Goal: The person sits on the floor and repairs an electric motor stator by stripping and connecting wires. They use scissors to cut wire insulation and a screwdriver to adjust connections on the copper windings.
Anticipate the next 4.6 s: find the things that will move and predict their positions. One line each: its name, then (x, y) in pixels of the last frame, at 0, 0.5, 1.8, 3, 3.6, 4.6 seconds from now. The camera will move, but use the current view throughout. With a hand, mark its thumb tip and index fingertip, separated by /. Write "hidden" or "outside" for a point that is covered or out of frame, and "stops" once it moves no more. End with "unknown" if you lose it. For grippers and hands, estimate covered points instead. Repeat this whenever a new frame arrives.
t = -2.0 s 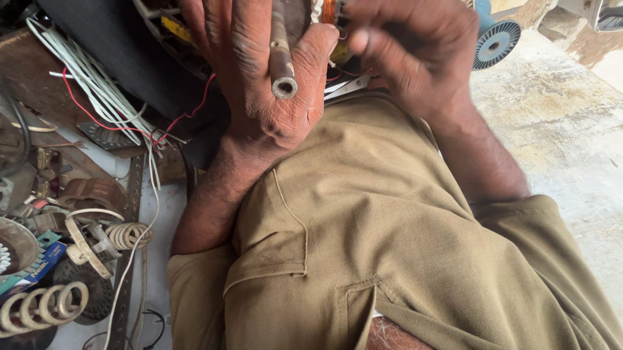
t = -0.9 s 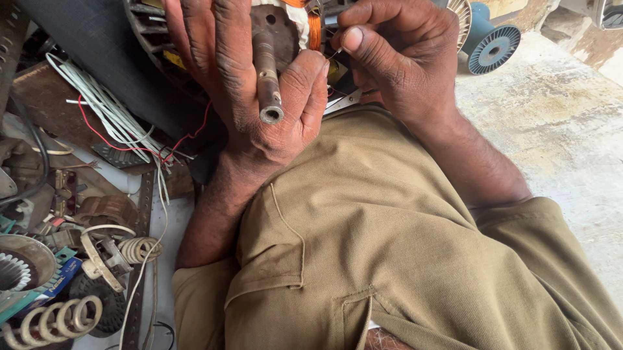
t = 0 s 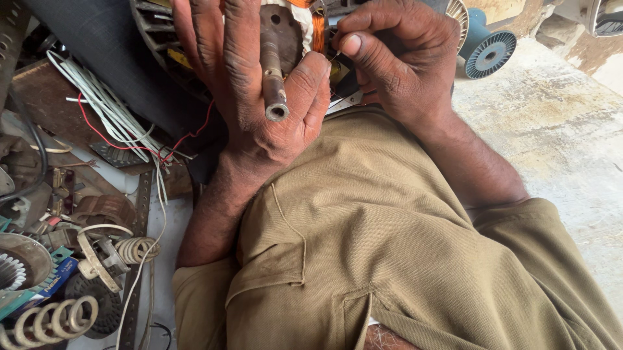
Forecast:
motor stator with copper windings: (274, 34) (276, 36) (273, 34) (273, 31) (273, 34) (282, 22)
left hand: (296, 77)/(315, 62) (305, 76)/(323, 56) (297, 73)/(269, 32) (301, 59)/(307, 37) (308, 81)/(316, 62) (313, 52)/(310, 41)
right hand: (350, 41)/(350, 35) (346, 48)/(345, 35) (342, 56)/(341, 45) (353, 48)/(360, 46) (334, 56)/(326, 37) (337, 61)/(322, 38)

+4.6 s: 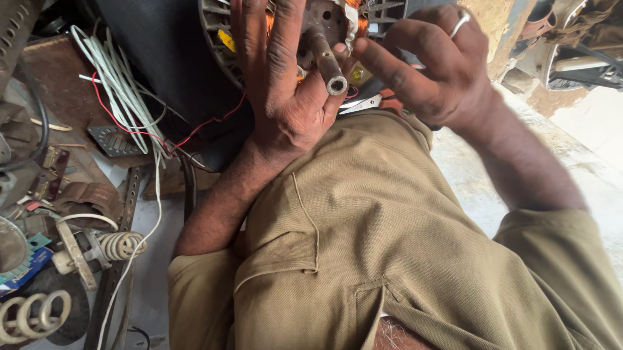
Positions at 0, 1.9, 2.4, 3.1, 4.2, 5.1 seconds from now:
motor stator with copper windings: (316, 29) (334, 18) (304, 47) stops
long red wire: (220, 118) (220, 118) (220, 118) (263, 157) (213, 186) (50, 97)
left hand: (340, 60)/(339, 50) (362, 64)/(356, 36) (295, 101)/(281, 75) (213, 207)/(208, 207) outside (256, 135)/(265, 104)

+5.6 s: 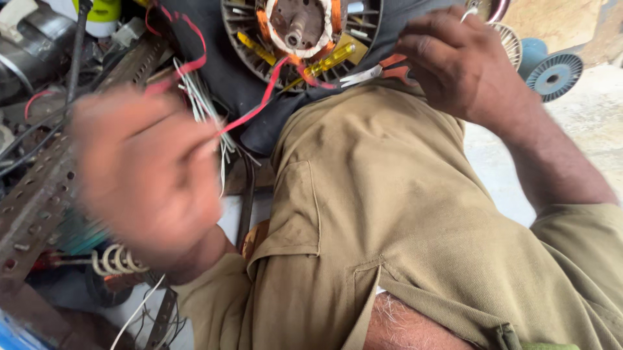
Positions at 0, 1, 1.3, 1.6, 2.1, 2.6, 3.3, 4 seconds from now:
orange-handled scissors: (382, 71) (335, 117) (326, 136) (327, 114) (411, 48) (399, 62) (360, 106) (360, 106)
long red wire: (255, 109) (158, 68) (149, 59) (186, 64) (251, 111) (208, 23) (210, 44) (191, 80)
left hand: (221, 123)/(205, 109) (295, 93)/(268, 74) (294, 83)/(316, 75) (299, 107)/(288, 99) (199, 71)/(210, 55) (330, 83)/(323, 73) (316, 94)/(323, 84) (325, 46)/(318, 21)
right hand: (404, 65)/(390, 45) (355, 146)/(325, 116) (360, 168)/(304, 117) (360, 147)/(321, 98) (426, 82)/(417, 22) (354, 80)/(342, 57) outside (339, 35)/(345, 17)

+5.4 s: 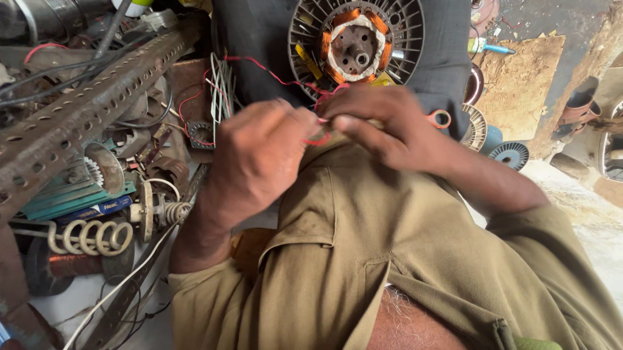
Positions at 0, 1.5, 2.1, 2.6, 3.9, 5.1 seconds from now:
orange-handled scissors: (435, 120) (355, 145) (423, 120) hidden (430, 127) (430, 127)
long red wire: (280, 80) (278, 63) (270, 57) stops
short red wire piece: hidden hidden (266, 106) (379, 143) (341, 251) hidden
left hand: (311, 122)/(310, 114) (321, 121)/(319, 115) (294, 117)/(305, 92) (376, 146)/(372, 130) (372, 318)/(390, 321) unknown
right hand: (339, 123)/(334, 123) (375, 187)/(332, 148) (433, 140)/(411, 116) (387, 144)/(386, 117) (353, 245)/(328, 217) (350, 274)/(344, 270)

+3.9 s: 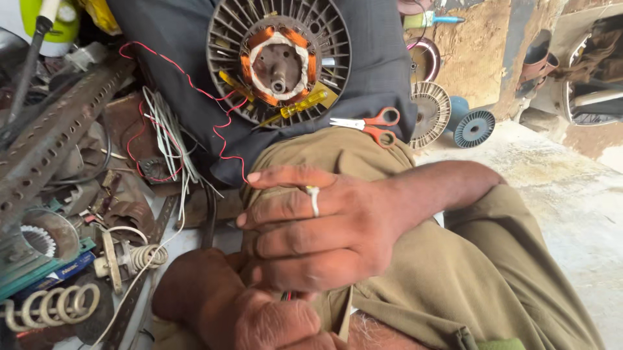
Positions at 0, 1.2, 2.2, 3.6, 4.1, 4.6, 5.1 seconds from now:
short red wire piece: (289, 295) hidden (297, 131) hidden hidden hidden outside
right hand: (292, 294)/(261, 270) (311, 308)/(307, 302) (313, 121)/(312, 115) outside/(289, 336) outside (305, 331)/(293, 330) (251, 242)/(216, 231)

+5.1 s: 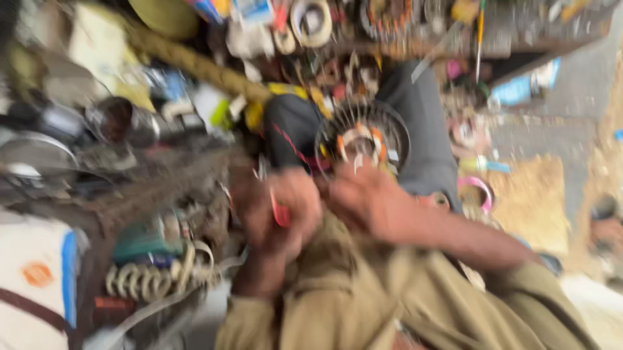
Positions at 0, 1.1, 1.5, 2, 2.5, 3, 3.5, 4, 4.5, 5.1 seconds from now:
short red wire piece: (280, 212) hidden hidden hidden hidden hidden (290, 150) (329, 134) (353, 148) (347, 137)
left hand: (321, 214)/(317, 214) outside outside outside outside outside (322, 157)/(318, 155) (340, 136)/(342, 127) (354, 144)/(353, 133) (354, 139)/(351, 134)
right hand: (324, 215)/(313, 191) (366, 282)/(341, 267) (356, 277)/(334, 269) (358, 279)/(336, 267) (344, 260)/(337, 252) (339, 267)/(330, 248) (345, 171)/(351, 126) (359, 148)/(371, 134) (364, 142)/(371, 142) (369, 141)/(371, 135)

